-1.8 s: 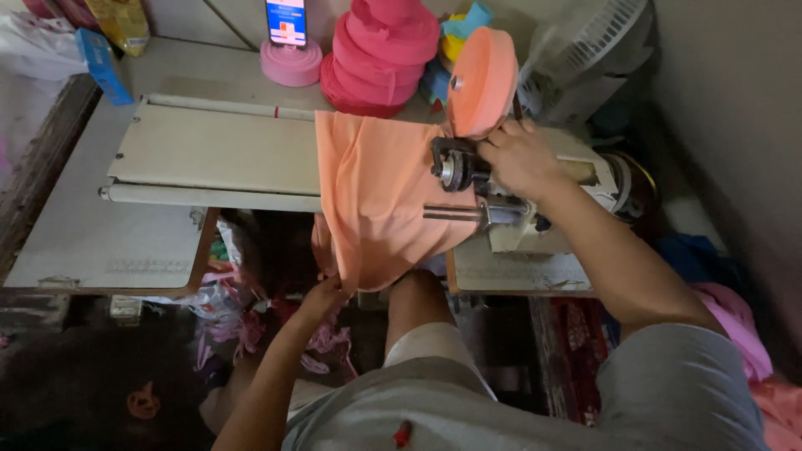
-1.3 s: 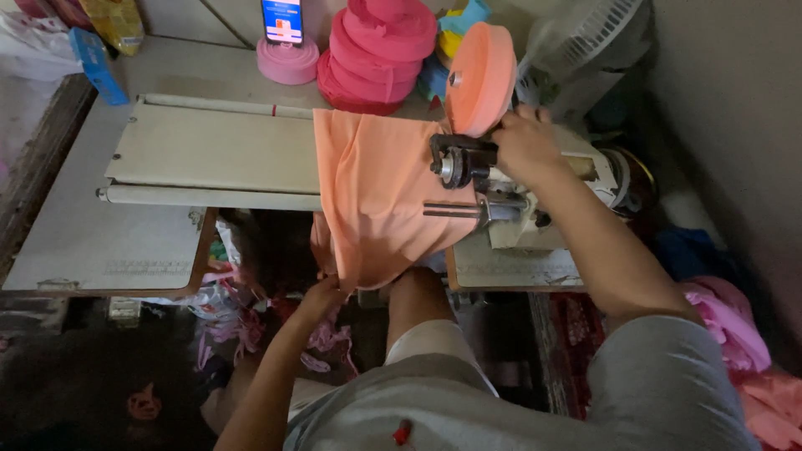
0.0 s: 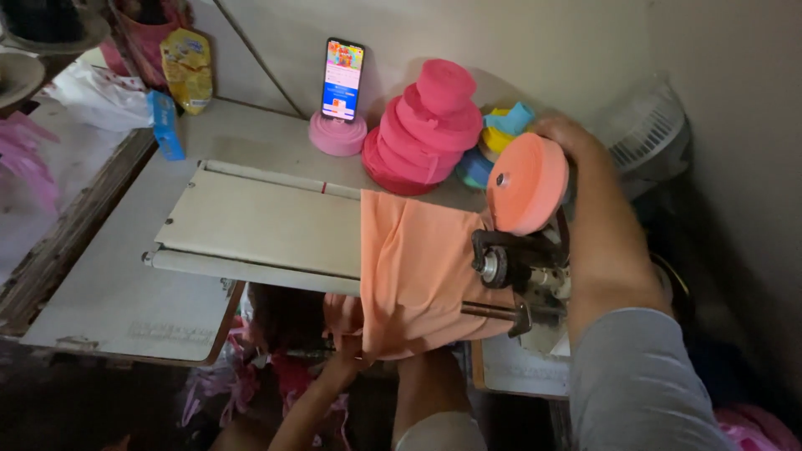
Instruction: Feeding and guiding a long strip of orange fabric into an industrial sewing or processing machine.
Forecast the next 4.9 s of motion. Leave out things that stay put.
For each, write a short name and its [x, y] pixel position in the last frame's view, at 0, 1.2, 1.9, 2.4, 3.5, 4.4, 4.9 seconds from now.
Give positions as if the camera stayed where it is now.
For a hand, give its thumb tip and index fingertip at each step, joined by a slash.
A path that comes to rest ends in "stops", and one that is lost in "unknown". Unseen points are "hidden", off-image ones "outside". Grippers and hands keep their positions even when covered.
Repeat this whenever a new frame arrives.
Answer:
orange fabric piece: [420, 273] [414, 253] [410, 288] [405, 286] [401, 273] [411, 279] [409, 280]
roll of orange fabric strip: [528, 184] [563, 204] [563, 204] [563, 204] [541, 193] [533, 182] [535, 186]
left hand: [370, 359]/[371, 341] [367, 337]/[365, 323] [359, 385]/[355, 380] [341, 394]/[328, 388] [354, 374]/[345, 369] [356, 355]/[346, 329] [369, 373]/[342, 328]
right hand: [528, 138]/[532, 141] [485, 312]/[490, 296] [477, 359]/[476, 366] [480, 353]/[481, 368] [562, 155]/[565, 163] [551, 133]/[547, 134] [552, 132]/[552, 138]

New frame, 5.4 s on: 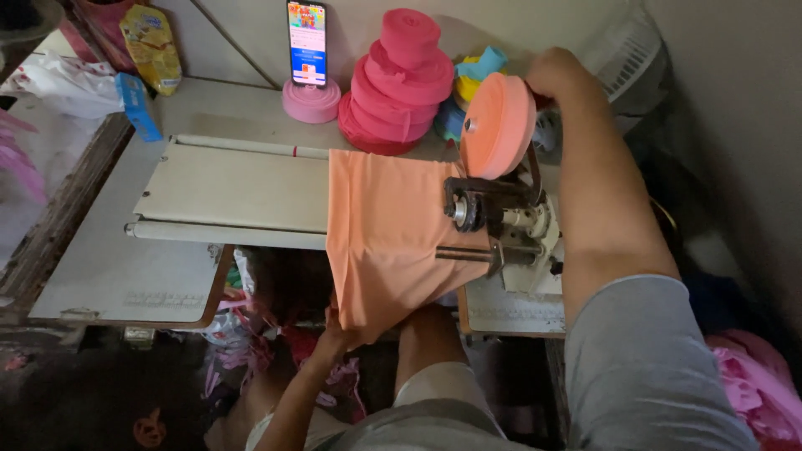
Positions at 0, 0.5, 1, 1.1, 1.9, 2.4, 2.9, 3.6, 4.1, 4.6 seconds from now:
orange fabric piece: [393, 238] [397, 243] [398, 242] [396, 244] [384, 242] [390, 242] [389, 248] [407, 265] [414, 264] [387, 231]
roll of orange fabric strip: [499, 125] [499, 128] [501, 131] [500, 145] [500, 145] [500, 145] [500, 145] [509, 126] [510, 138] [528, 177]
left hand: [362, 331]/[336, 304] [367, 332]/[332, 299] [372, 337]/[334, 298] [371, 346]/[334, 306] [333, 373]/[325, 371] [334, 325]/[338, 319] [328, 365]/[332, 353] [497, 167]/[505, 135] [510, 109]/[507, 98] [502, 198]/[514, 170]
right hand: [531, 80]/[533, 91] [517, 71]/[520, 74] [549, 106]/[554, 108] [533, 202]/[527, 206] [463, 298]/[449, 291] [449, 304]/[453, 310] [450, 303]/[454, 314] [450, 303]/[438, 298] [446, 304]/[432, 299] [445, 301]/[442, 306]

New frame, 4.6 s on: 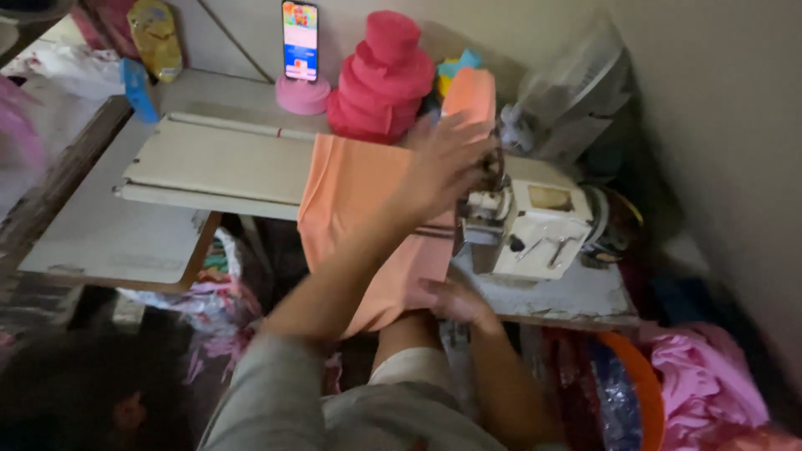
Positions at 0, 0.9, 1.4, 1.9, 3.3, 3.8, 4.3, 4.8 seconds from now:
orange fabric piece: [370, 213] [371, 231] stops
left hand: [467, 173]/[479, 148] [323, 318]/[325, 299] [317, 337]/[315, 333] [329, 316]/[330, 311] [316, 295]/[318, 289] [327, 297]/[330, 294] [320, 321]/[326, 321] [325, 320]/[321, 315]

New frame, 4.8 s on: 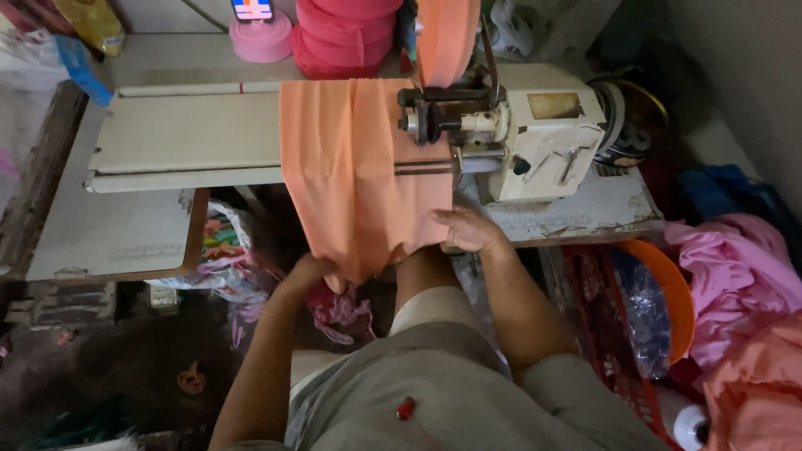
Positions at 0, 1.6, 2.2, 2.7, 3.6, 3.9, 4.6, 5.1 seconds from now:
left hand: [337, 269]/[333, 265] [297, 218]/[307, 205] [335, 260]/[334, 269] [327, 239]/[328, 228] [342, 247]/[343, 248] [335, 235]/[338, 224] [355, 256]/[342, 262] [327, 231]/[323, 232]

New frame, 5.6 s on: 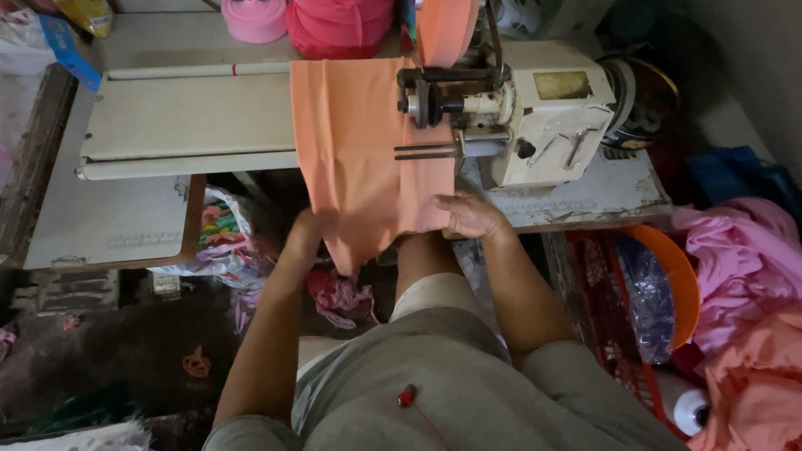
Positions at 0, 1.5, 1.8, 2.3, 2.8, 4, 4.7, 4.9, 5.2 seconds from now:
left hand: [322, 219]/[331, 215] [346, 217]/[347, 213] [346, 245]/[344, 240] [340, 228]/[339, 219] [349, 224]/[352, 224] [355, 226]/[348, 217] [351, 215]/[350, 210] [350, 219]/[344, 218] [342, 205]/[340, 196]

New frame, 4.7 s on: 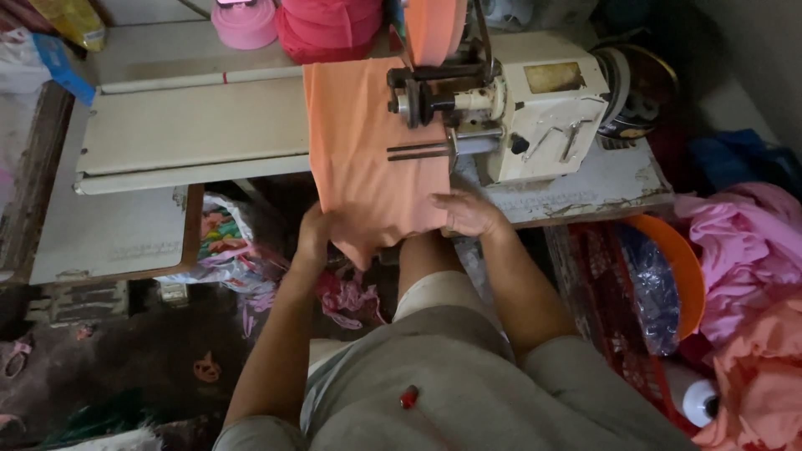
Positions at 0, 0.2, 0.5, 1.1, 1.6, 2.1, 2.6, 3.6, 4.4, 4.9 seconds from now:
left hand: [347, 217]/[345, 213] [347, 222]/[341, 221] [337, 208]/[336, 199] [331, 215]/[331, 212] [319, 195]/[322, 181] [342, 215]/[339, 203] [350, 222]/[350, 213] [348, 205]/[353, 197] [353, 212]/[355, 209] [355, 211]/[353, 201]

